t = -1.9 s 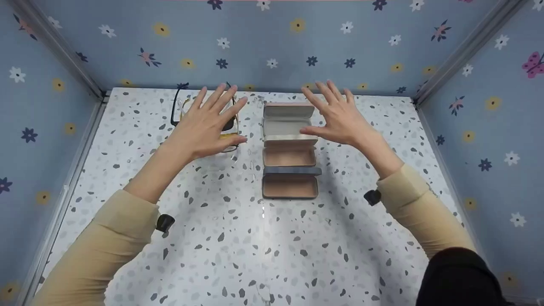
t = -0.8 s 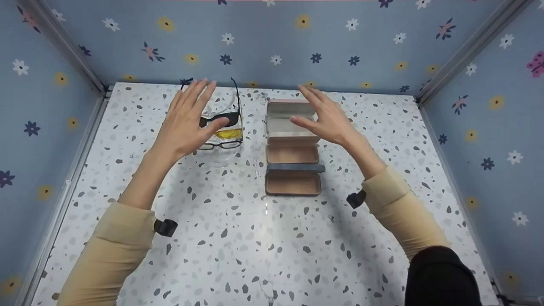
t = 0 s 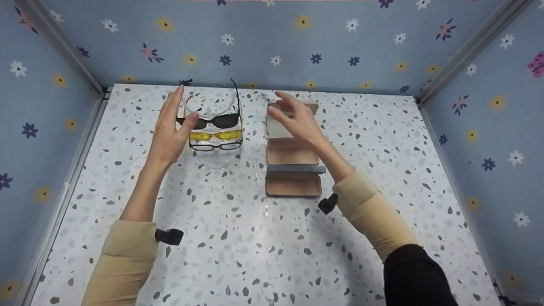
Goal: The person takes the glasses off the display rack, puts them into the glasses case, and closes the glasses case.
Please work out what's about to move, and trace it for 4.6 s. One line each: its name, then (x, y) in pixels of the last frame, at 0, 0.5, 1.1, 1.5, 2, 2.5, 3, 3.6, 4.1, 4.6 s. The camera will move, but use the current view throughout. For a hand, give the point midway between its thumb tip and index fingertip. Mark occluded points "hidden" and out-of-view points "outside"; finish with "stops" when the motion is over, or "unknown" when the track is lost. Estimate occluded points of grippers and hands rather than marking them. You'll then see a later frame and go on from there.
dark sunglasses: (209, 122) (209, 122) (209, 122) (208, 121) (209, 121) (215, 117) (225, 117) (253, 122) (276, 128) (290, 139)
left hand: (184, 95) (166, 94) (160, 98) (169, 105) (175, 109) (177, 104) (186, 103) (210, 107) (236, 113) (252, 126)
right hand: (266, 98) (249, 100) (239, 102) (234, 103) (230, 106) (236, 101) (246, 99) (273, 103) (297, 112) (311, 124)

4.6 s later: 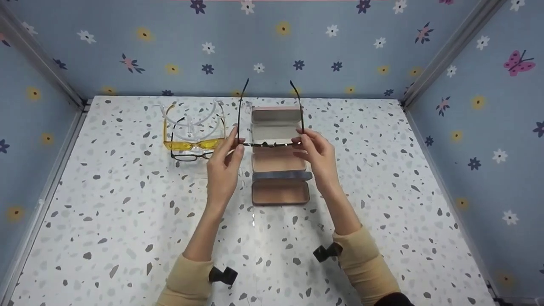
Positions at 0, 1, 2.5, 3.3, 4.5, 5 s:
dark sunglasses: (270, 144) (278, 160) (280, 166) stops
left hand: (233, 133) (243, 148) (244, 153) (246, 153) stops
right hand: (293, 130) (300, 148) (302, 154) stops

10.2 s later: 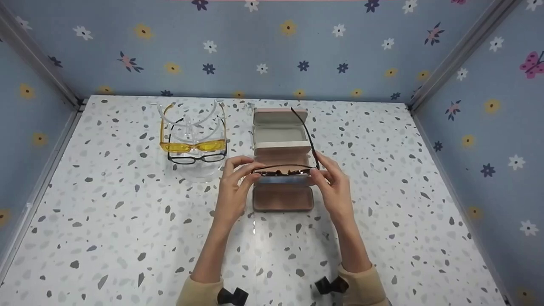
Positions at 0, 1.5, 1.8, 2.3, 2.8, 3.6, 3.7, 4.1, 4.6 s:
dark sunglasses: (285, 173) (283, 174) (284, 174) (284, 174) (284, 174) (284, 177) (284, 178) (286, 182) (286, 194)
left hand: (257, 167) (256, 166) (256, 167) (257, 167) (256, 167) (253, 167) (253, 167) (253, 169) (254, 182)
right hand: (306, 156) (303, 159) (303, 159) (303, 161) (302, 162) (303, 164) (302, 165) (303, 170) (304, 182)

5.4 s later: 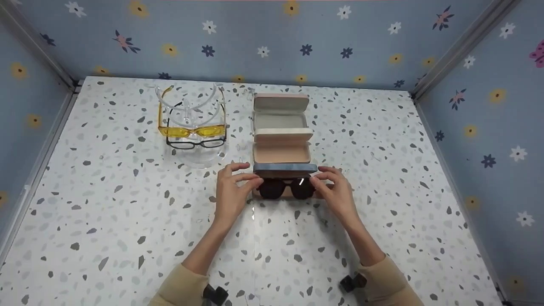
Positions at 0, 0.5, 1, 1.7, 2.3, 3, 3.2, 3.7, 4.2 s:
left hand: (255, 175) (253, 173) (252, 172) (252, 172) (250, 170) (249, 165) (247, 161) (254, 164) (254, 167)
right hand: (305, 175) (303, 175) (303, 174) (303, 174) (303, 174) (307, 167) (310, 162) (305, 168) (301, 168)

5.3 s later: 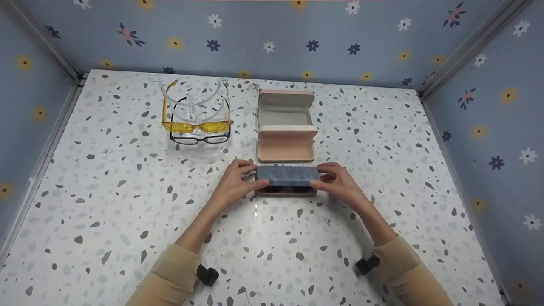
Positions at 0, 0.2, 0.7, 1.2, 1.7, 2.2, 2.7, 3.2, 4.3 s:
left hand: (256, 171) (257, 174) (257, 177) (252, 167) (223, 153) (194, 145) (164, 134) (150, 121) (159, 115)
right hand: (306, 173) (305, 175) (304, 179) (305, 167) (297, 151) (274, 132) (248, 122) (235, 117) (222, 115)

